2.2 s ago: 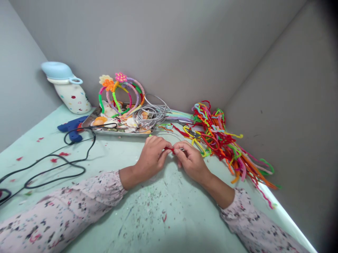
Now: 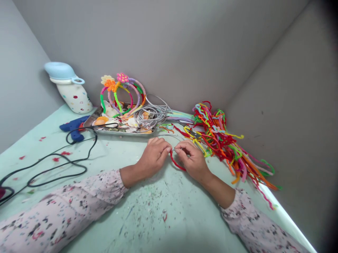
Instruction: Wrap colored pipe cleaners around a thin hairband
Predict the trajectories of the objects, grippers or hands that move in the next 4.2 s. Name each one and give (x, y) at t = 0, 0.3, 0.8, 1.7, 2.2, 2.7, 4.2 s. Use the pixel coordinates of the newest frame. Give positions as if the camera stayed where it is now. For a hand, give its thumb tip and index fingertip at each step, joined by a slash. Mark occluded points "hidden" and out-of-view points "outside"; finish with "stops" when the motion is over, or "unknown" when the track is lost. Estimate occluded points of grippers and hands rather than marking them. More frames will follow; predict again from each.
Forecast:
red pipe cleaner: (173, 158) (173, 156) (175, 155) (181, 160) (182, 150) (181, 146) (177, 146)
left hand: (171, 148)/(171, 154) (172, 147)/(173, 152) (170, 147)/(173, 151) (172, 147)/(172, 151) (172, 149)/(173, 151) (171, 149)/(172, 151) (173, 155)/(169, 157)
right hand: (178, 150)/(175, 151) (179, 148)/(177, 150) (178, 151)/(175, 148) (176, 151)/(176, 149) (174, 152)/(176, 153) (175, 150)/(175, 151) (175, 151)/(177, 158)

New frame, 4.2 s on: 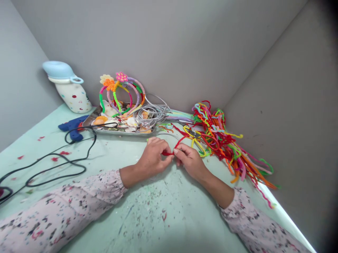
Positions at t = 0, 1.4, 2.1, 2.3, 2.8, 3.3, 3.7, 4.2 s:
red pipe cleaner: (176, 145) (176, 142) (176, 142) (176, 143) (173, 149) (173, 150) (173, 149) (174, 155)
left hand: (172, 155)/(169, 156) (171, 148)/(171, 149) stops
right hand: (174, 150)/(176, 157) (176, 151)/(175, 148) (177, 150)/(175, 148) (177, 150)/(175, 148) (176, 151)/(175, 150) stops

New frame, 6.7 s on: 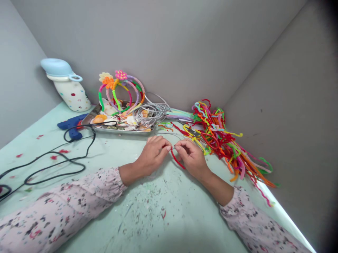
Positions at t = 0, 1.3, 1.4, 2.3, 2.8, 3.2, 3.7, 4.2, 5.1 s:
red pipe cleaner: (174, 157) (176, 158) (177, 158) (179, 145) (178, 142) (177, 143) (176, 144) (177, 144) (176, 140)
right hand: (177, 147)/(176, 148) (174, 151)/(173, 148) (174, 151)/(173, 148) (172, 151)/(174, 150) (174, 149)/(175, 153) (175, 148)/(176, 155) (175, 149)/(176, 155) (175, 149)/(175, 155) (176, 149)/(175, 148)

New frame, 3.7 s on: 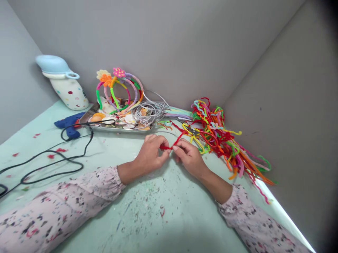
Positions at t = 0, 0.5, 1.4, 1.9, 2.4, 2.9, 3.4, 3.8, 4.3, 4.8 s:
right hand: (174, 147)/(175, 154) (174, 147)/(174, 153) (175, 148)/(174, 146) (175, 148)/(172, 146) stops

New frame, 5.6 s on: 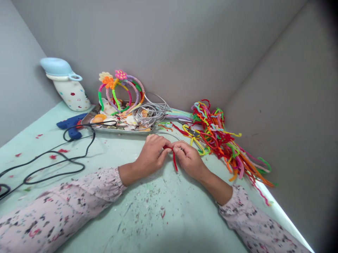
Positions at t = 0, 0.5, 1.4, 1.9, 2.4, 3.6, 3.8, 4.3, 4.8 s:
right hand: (175, 148)/(171, 151) (175, 148)/(171, 151) (178, 145)/(176, 146) (177, 146)/(176, 149) (175, 146)/(174, 148) stops

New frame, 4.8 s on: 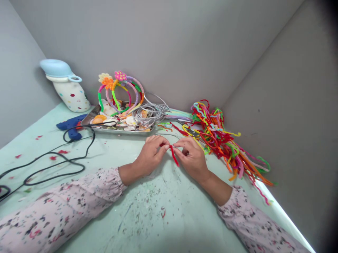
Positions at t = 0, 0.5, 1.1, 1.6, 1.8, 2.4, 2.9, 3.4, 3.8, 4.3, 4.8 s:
red pipe cleaner: (173, 153) (176, 146) (177, 142) (176, 143) (175, 144) (174, 145) (172, 145) (171, 146) (172, 142) (172, 143) (171, 146)
left hand: (169, 145)/(169, 149) (169, 146)/(169, 149) (170, 147)/(170, 150) (171, 150)/(170, 151) (170, 150)/(168, 150) (168, 153)/(166, 153) (169, 154)/(166, 154) (170, 154)/(168, 154) (169, 148)/(169, 148) stops
right hand: (175, 149)/(173, 146) (174, 149)/(174, 149) (174, 148)/(175, 152) (175, 147)/(174, 151) (174, 148)/(174, 152) (173, 150)/(174, 155) (172, 151)/(173, 156) (172, 151)/(173, 156) (175, 149)/(176, 145) (174, 149)/(173, 147) (174, 149)/(173, 147)

